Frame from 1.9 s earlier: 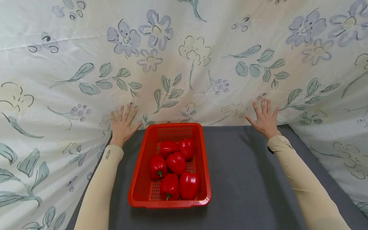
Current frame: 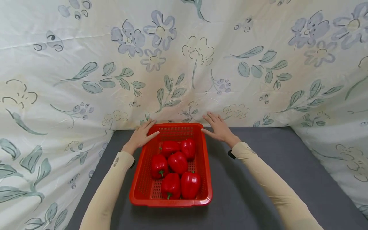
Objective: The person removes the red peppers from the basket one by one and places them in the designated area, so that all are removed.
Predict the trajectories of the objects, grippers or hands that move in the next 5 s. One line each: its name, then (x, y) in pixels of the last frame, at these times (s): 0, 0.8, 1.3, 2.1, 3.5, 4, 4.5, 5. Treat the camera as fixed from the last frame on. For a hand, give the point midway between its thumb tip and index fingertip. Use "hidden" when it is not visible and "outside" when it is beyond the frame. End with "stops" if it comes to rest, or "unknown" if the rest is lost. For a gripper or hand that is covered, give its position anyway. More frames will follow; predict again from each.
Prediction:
red bell pepper: (189, 148) (189, 148) (189, 148) (187, 148) (188, 136) (193, 130) (202, 126) (213, 126)

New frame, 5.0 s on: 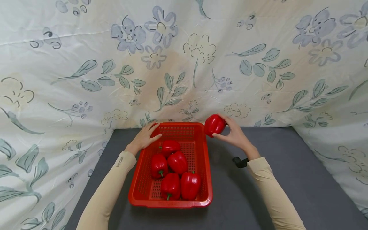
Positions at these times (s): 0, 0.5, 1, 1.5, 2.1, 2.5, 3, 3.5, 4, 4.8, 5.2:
red bell pepper: (214, 126) (227, 128) (236, 132) (244, 136) (254, 140) stops
right hand: (217, 125) (229, 127) (238, 131) (247, 135) (257, 138) (261, 138) (259, 136) (258, 135) (251, 131) (227, 129) (217, 129)

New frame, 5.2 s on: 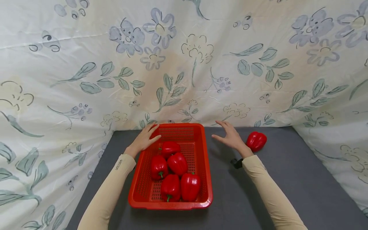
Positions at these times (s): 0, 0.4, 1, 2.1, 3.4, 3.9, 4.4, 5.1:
right hand: (216, 129) (209, 127) (197, 125) (179, 130) (169, 138) (169, 141) stops

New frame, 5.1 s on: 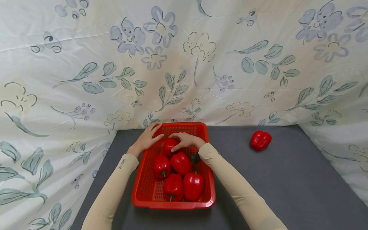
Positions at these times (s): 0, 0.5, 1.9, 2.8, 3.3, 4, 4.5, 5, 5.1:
red bell pepper: (172, 146) (172, 142) (182, 132) (189, 126) (197, 122) (210, 120) (219, 122) (228, 126) (230, 127)
right hand: (171, 145) (171, 138) (183, 129) (191, 124) (199, 120) (213, 116) (222, 119) (231, 123) (233, 124)

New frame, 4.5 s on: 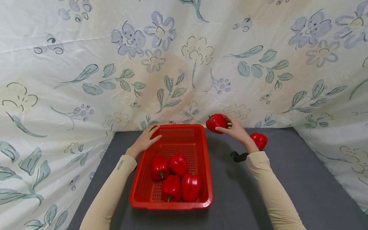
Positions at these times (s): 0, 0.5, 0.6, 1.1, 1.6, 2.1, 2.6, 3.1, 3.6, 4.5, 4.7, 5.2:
red bell pepper: (217, 123) (226, 127) (227, 128) (234, 134) (240, 138) (243, 140) stops
right hand: (220, 120) (228, 125) (230, 126) (237, 131) (242, 136) (245, 139) (245, 139) (245, 138) (237, 133) (215, 126) (209, 128) (196, 132)

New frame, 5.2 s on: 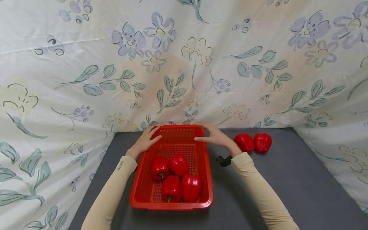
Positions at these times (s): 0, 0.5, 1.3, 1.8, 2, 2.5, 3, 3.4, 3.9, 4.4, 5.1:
red bell pepper: (178, 164) (178, 164) (178, 164) (178, 164) (178, 164) (178, 164) (179, 164) (179, 164) (178, 161) (179, 155) (188, 145)
right hand: (196, 132) (188, 137) (178, 144) (176, 151) (176, 153) (175, 158) (176, 161) (176, 161) (176, 158) (178, 152) (188, 142)

